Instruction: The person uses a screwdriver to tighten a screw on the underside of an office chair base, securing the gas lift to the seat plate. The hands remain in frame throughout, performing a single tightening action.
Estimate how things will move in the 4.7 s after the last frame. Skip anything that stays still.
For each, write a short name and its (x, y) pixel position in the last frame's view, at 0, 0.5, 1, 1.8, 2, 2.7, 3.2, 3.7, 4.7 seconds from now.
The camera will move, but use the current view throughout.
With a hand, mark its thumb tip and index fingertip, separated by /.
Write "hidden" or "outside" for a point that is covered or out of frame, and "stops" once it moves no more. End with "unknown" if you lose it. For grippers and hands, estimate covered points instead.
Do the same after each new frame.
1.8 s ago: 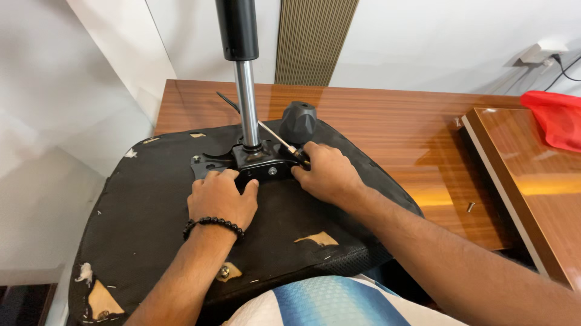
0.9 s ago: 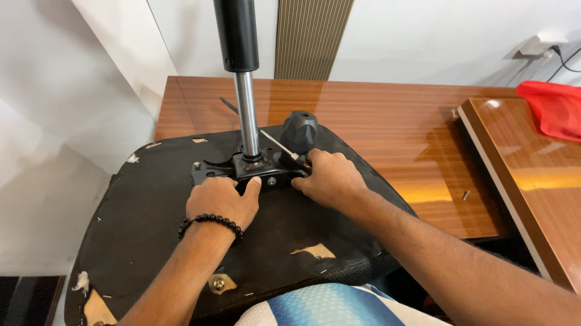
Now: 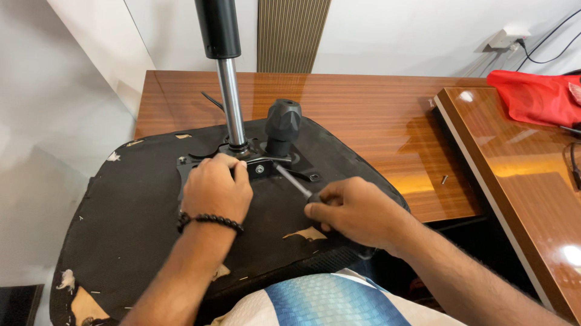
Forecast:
black-handled screwdriver: (314, 199) (298, 205) (280, 212) (283, 219) (277, 209) (288, 220) (286, 216) (285, 212) (287, 210)
left hand: (242, 162)/(237, 167) (271, 180)/(267, 206) (255, 177)/(261, 199) (256, 174)/(264, 196) (254, 174)/(264, 198) (250, 182)/(263, 191) (252, 179)/(263, 192) (245, 174)/(262, 193) (247, 177)/(233, 160)
right hand: (306, 210)/(316, 216) (288, 214)/(303, 223) (273, 226)/(290, 203) (274, 207)/(276, 230) (272, 217)/(281, 214) (278, 208)/(283, 217) (277, 210)/(285, 215) (278, 199)/(281, 224) (278, 203)/(287, 217)

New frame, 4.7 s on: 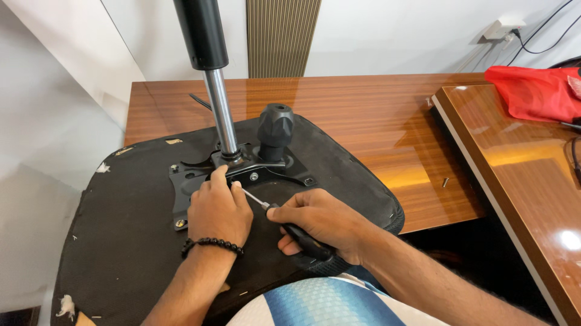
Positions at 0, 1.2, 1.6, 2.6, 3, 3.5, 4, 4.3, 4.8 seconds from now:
black-handled screwdriver: (281, 217) (277, 225) (273, 226) (262, 224) (264, 229) (264, 235) (258, 233) (253, 238) (253, 227)
left hand: (238, 184)/(224, 168) (240, 192)/(241, 171) (240, 195)/(238, 173) (238, 193)/(237, 172) (228, 190)/(233, 174) (227, 189)/(227, 173) (232, 196)/(230, 173) (232, 200)/(235, 176) (243, 196)/(236, 173)
right hand: (271, 211)/(281, 224) (266, 210)/(267, 234) (262, 212)/(265, 234) (253, 205)/(256, 233) (256, 214)/(264, 233) (252, 219)/(259, 243) (249, 216)/(253, 240) (238, 225)/(246, 244) (248, 210)/(251, 234)

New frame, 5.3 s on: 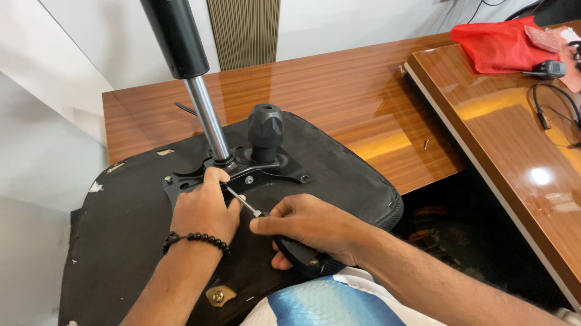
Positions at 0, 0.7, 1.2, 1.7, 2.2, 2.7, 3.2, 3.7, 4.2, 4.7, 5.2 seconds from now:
left hand: (240, 194)/(224, 178) (228, 192)/(211, 183) (225, 194)/(214, 188) (220, 191)/(215, 185) (220, 191)/(214, 186) (221, 189)/(214, 185) (221, 186)/(215, 189) (225, 193)/(213, 180) (227, 191)/(212, 184) stops
right hand: (256, 223)/(270, 230) (262, 216)/(276, 223) (270, 203)/(270, 230) (270, 206)/(271, 235) (268, 215)/(273, 225) (267, 212)/(268, 228) (267, 214)/(268, 235) (267, 207)/(265, 228) (264, 209)/(266, 225) (263, 220)/(270, 227) (267, 203)/(265, 231)

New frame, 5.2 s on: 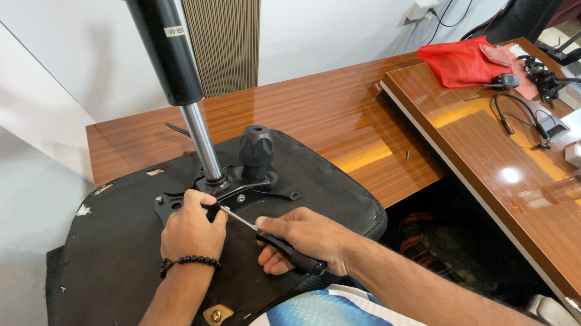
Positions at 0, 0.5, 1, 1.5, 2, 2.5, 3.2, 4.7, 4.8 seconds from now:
black-handled screwdriver: (268, 238) (265, 242) (253, 248) (255, 242) (269, 239) (274, 231) (276, 231) (277, 236) (276, 237)
left hand: (225, 210)/(208, 204) (224, 214)/(206, 202) (217, 213)/(200, 202) (219, 213)/(198, 202) (226, 212)/(206, 206) (229, 209)/(207, 203) (226, 211)/(209, 203) (251, 215)/(237, 208) (251, 216)/(236, 206)
right hand: (262, 219)/(261, 246) (257, 233)/(263, 249) (246, 236)/(247, 258) (248, 245)/(256, 254) (265, 228)/(271, 248) (264, 234)/(277, 247) (265, 231)/(278, 243) (267, 234)/(275, 232) (265, 232)/(277, 238)

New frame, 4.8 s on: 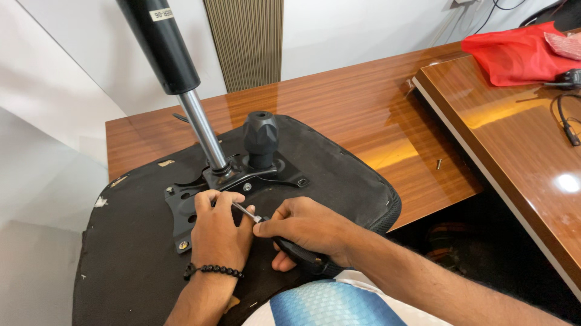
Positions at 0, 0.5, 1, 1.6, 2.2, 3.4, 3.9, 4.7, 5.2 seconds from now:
left hand: (251, 209)/(238, 198) (251, 205)/(235, 193) (252, 207)/(237, 195) (249, 208)/(217, 184) (247, 206)/(224, 185) (235, 204)/(220, 187) (234, 203)/(224, 186) (239, 205)/(225, 184) (258, 207)/(221, 185)
right hand: (259, 226)/(274, 233) (258, 221)/(274, 231) (261, 219)/(271, 237) (261, 223)/(269, 225) (265, 234)/(270, 235) (260, 226)/(272, 229) (266, 214)/(271, 236) (264, 216)/(275, 235) (265, 207)/(270, 235)

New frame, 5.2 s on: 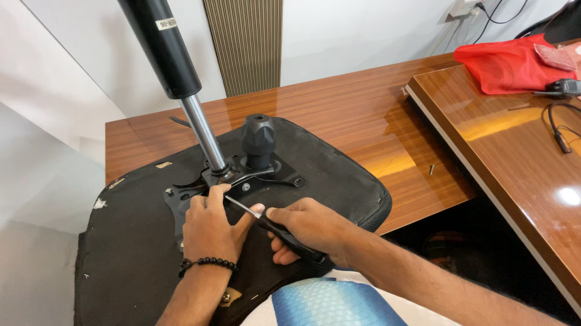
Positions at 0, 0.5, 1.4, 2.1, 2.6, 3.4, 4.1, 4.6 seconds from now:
black-handled screwdriver: (271, 225) (267, 227) (267, 228) (273, 233) (256, 247) (262, 241) (257, 243) (264, 236)
black office chair seat with gas lift: (235, 205) (235, 205) (232, 206) (243, 210) (244, 217) (240, 211) stops
left hand: (260, 211)/(224, 189) (258, 210)/(225, 189) (222, 200)/(218, 188) (233, 206)/(229, 196) (233, 208)/(227, 200) (249, 207)/(230, 188) (247, 208)/(230, 189) (244, 205)/(231, 192)
right hand: (267, 209)/(272, 238) (264, 207)/(272, 238) (255, 224)/(267, 240) (251, 229)/(264, 249) (238, 253)/(244, 260) (241, 225)/(258, 240) (250, 230)/(258, 227) (250, 223)/(251, 235)

